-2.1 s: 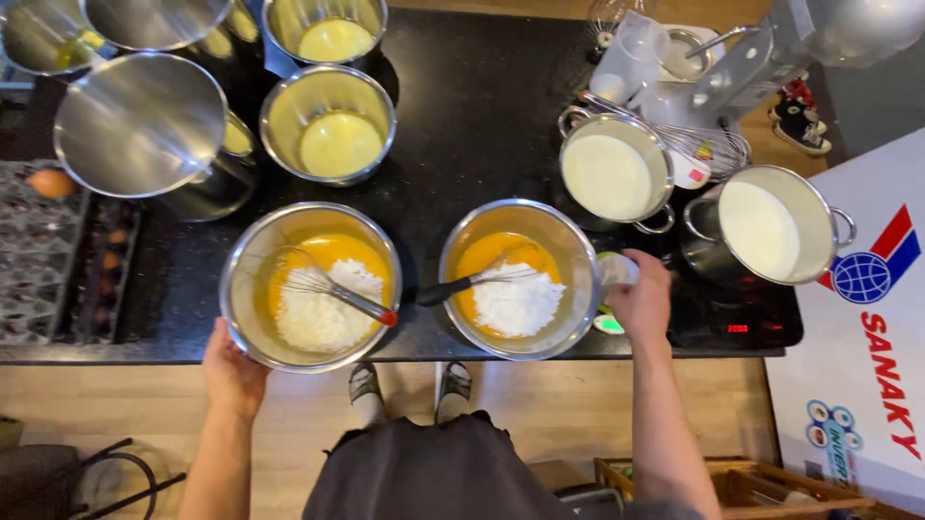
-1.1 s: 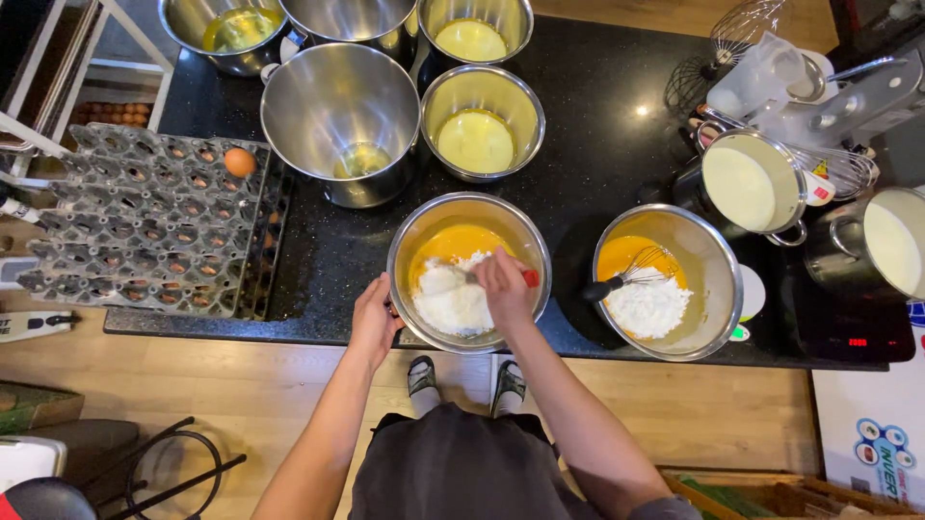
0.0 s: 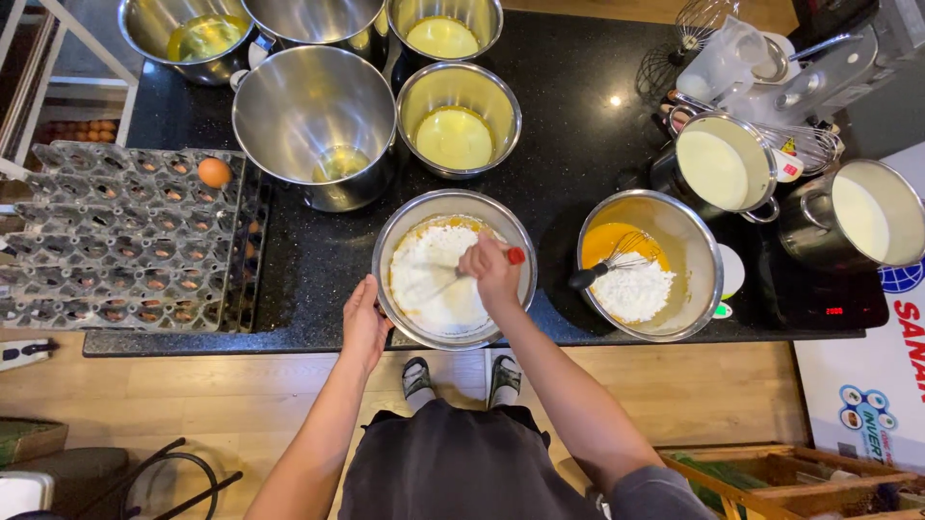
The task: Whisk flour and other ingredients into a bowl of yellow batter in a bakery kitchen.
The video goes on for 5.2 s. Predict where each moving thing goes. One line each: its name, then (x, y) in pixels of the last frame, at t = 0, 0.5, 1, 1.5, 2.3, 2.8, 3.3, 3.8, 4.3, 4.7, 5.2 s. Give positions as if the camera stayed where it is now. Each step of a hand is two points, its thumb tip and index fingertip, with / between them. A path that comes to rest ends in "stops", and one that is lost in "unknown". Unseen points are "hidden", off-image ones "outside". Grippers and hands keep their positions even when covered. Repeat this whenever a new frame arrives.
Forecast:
red-tipped wire whisk: (461, 272) (521, 259) (461, 257) (525, 265) (470, 285) (475, 239) (491, 292) (485, 229) (489, 290) (495, 227) (469, 279)
right hand: (487, 233)/(493, 269) (543, 223)/(549, 262) (498, 219)/(495, 259) (547, 224)/(551, 263) (482, 273)/(498, 304) (488, 212)/(495, 241) (500, 267)/(516, 289) (494, 203)/(498, 234) (497, 266)/(515, 294) (502, 196)/(514, 226) (473, 265)/(491, 295)

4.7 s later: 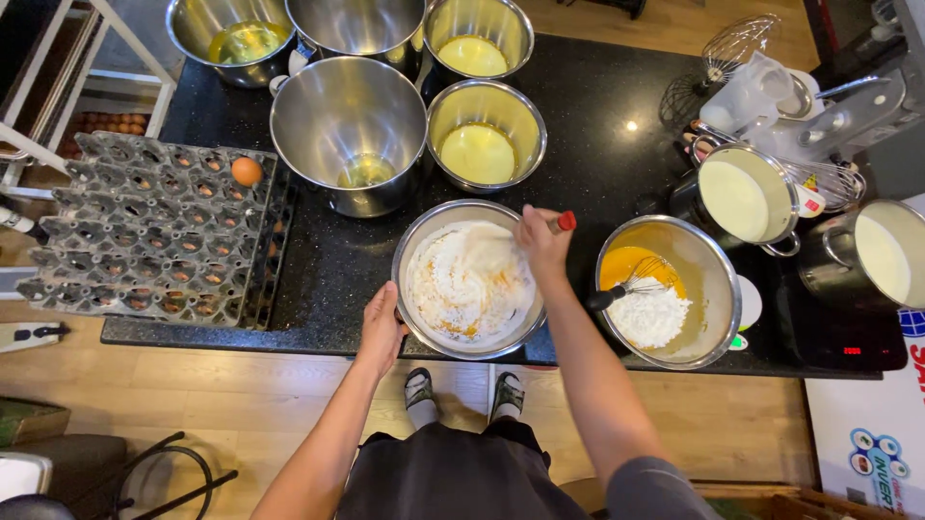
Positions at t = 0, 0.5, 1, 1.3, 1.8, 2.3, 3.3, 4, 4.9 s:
large steel mixing bowl of batter: (471, 279) (472, 279) (477, 285) (479, 284) (487, 296) (488, 297) (476, 277) stops
red-tipped wire whisk: (516, 240) (487, 289) (523, 246) (465, 264) (545, 290) (487, 294) (491, 293) (500, 273) (503, 297)
left hand: (389, 284)/(411, 281) (390, 284)/(412, 281) (396, 291)/(417, 287) (395, 291)/(418, 289) (404, 295)/(425, 294) (401, 295)/(423, 295) (391, 290)/(412, 285) (396, 291)/(416, 287) (392, 285)/(412, 282)
right hand: (527, 209)/(537, 239) (495, 275)/(511, 305) (521, 215)/(531, 242) (466, 239)/(478, 265) (544, 271)/(565, 294) (480, 282)/(503, 307) (491, 280)/(513, 303) (504, 261)/(520, 288) (506, 281)/(526, 305)

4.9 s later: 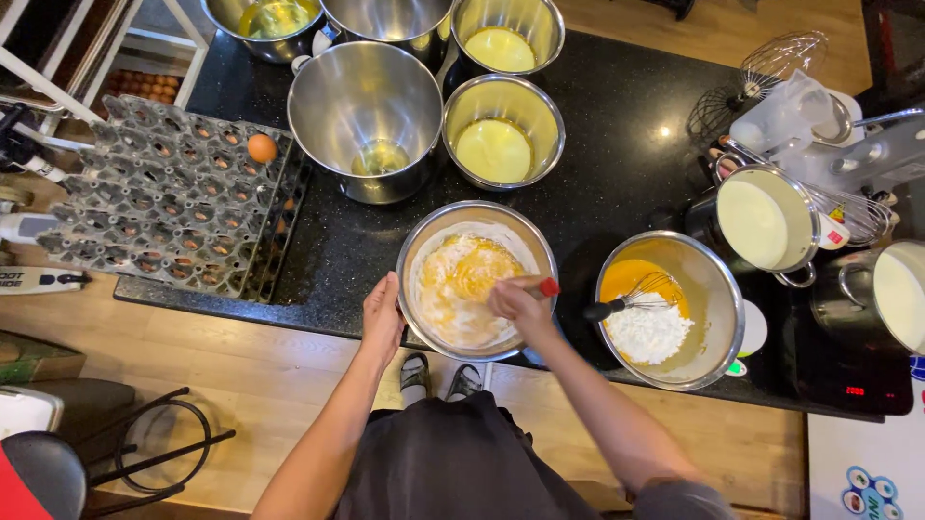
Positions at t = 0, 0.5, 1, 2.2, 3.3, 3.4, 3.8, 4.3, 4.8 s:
large steel mixing bowl of batter: (477, 280) (479, 284) (479, 294) (476, 283) (492, 290) (499, 291) (500, 295) (491, 287) (489, 299)
red-tipped wire whisk: (497, 300) (489, 237) (524, 295) (512, 296) (538, 262) (535, 249) (541, 252) (526, 250) (512, 289)
left hand: (391, 275)/(411, 274) (394, 279)/(415, 276) (396, 284)/(415, 285) (390, 278)/(410, 277) (406, 292)/(424, 288) (416, 292)/(435, 290) (415, 292)/(434, 290) (409, 294)/(430, 290) (404, 296)/(426, 294)
right hand: (501, 285)/(519, 310) (487, 204)/(502, 231) (531, 276)/(552, 292) (517, 272)/(535, 286) (516, 231)/(523, 248) (513, 210)/(519, 227) (523, 223)/(530, 241) (531, 223)/(530, 243) (526, 249)/(534, 261)

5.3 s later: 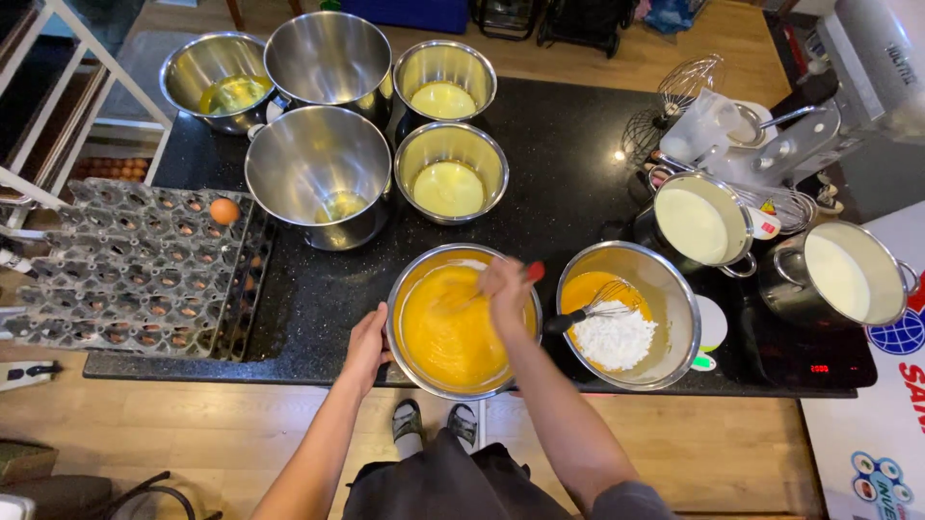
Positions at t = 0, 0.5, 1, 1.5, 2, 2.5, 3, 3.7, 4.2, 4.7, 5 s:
large steel mixing bowl of batter: (464, 321) (461, 338) (459, 343) (460, 333) (454, 331) (455, 334) (462, 340) (452, 330) (455, 317) (466, 331) (461, 332)
red-tipped wire whisk: (486, 290) (462, 261) (484, 309) (497, 280) (466, 324) (500, 295) (411, 317) (454, 370) (485, 326) (406, 337) (470, 257)
left hand: (382, 307)/(393, 324) (383, 316)/(402, 318) (372, 325)/(392, 331) (380, 311)/(397, 315) (370, 312)/(382, 322) (380, 305)/(390, 310) (374, 325)/(384, 318) (370, 296)/(382, 308) (379, 293)/(390, 302) (380, 327)/(386, 319) (381, 316)/(397, 317)
right hand: (499, 260)/(500, 277) (437, 235)/(457, 248) (469, 289)/(480, 296) (471, 256)/(491, 269) (442, 306)/(454, 309) (494, 278)/(513, 293) (369, 324)/(375, 325) (431, 399)/(447, 386) (488, 301)/(505, 317) (367, 357)/(375, 354) (449, 217)/(449, 228)

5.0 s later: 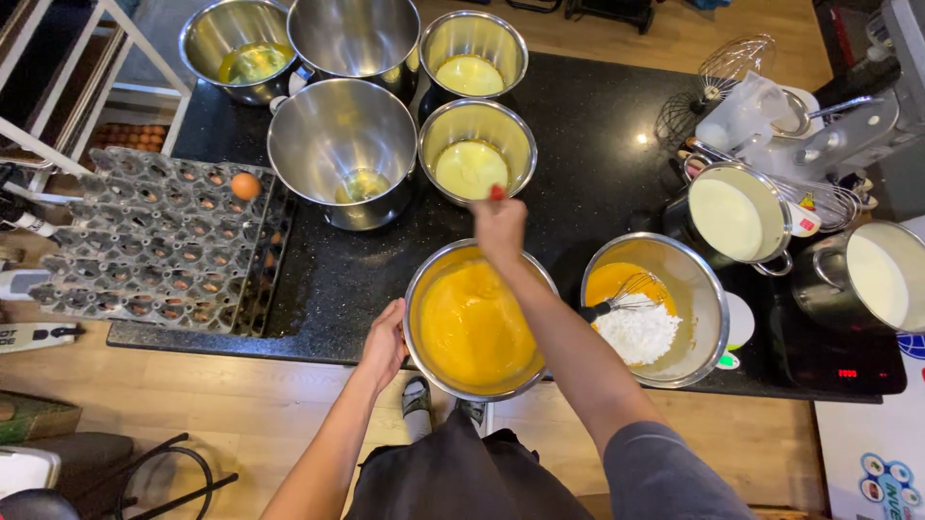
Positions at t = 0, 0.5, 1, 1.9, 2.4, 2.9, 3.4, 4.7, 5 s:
large steel mixing bowl of batter: (481, 319) (478, 311) (477, 307) (470, 325) (475, 311) (475, 315) (458, 305) (435, 308) (435, 307)
red-tipped wire whisk: (494, 243) (463, 350) (513, 297) (456, 356) (511, 295) (512, 263) (453, 290) (478, 287) (454, 284)
left hand: (401, 299)/(417, 300) (393, 305)/(408, 304) (400, 276)/(415, 279) (388, 305)/(401, 309) (392, 304)/(409, 305) (396, 307)/(411, 312) (378, 305)/(395, 309) (354, 296)/(371, 297) (358, 296)/(376, 300)
right hand: (475, 201)/(475, 212) (439, 381)/(446, 370) (514, 261)/(521, 270) (429, 380)/(449, 370) (498, 262)/(508, 258) (494, 231)/(504, 247) (456, 264)/(463, 277) (460, 254)/(476, 271) (452, 263)/(457, 279)

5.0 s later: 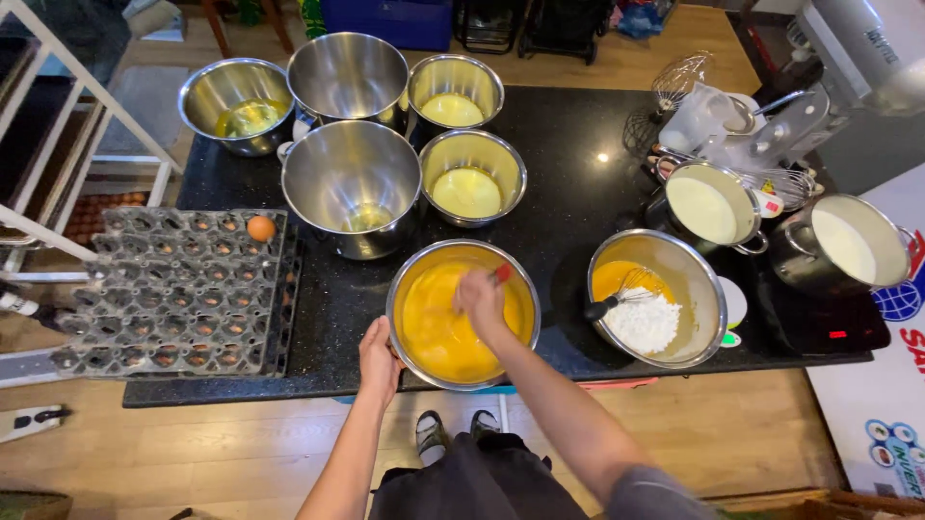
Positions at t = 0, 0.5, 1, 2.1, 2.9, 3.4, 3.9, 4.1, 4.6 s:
red-tipped wire whisk: (468, 299) (520, 280) (473, 322) (494, 346) stops
steel mixing bowl of yolks and flour: (656, 298) (656, 298) (656, 298) (670, 296) (674, 293) (667, 292) (671, 294) stops
black-handled wire whisk: (619, 298) (619, 298) (619, 298) (696, 287) (730, 291) (672, 298) (728, 292) (705, 272) (689, 305)
left hand: (383, 318)/(401, 320) (387, 321)/(402, 324) (416, 389)/(432, 395) (605, 294)/(612, 302) (606, 293)/(616, 301) (600, 293)/(608, 305) (601, 295)/(609, 305) (605, 295)/(614, 304) (607, 293)/(617, 302)
right hand: (470, 274)/(476, 289) (538, 245)/(549, 269) (483, 329)/(490, 306) (772, 271)/(766, 290) (788, 263)/(794, 284) (725, 271)/(728, 303) (779, 250)/(782, 279) (761, 238)/(760, 265) (728, 269)/(747, 294)

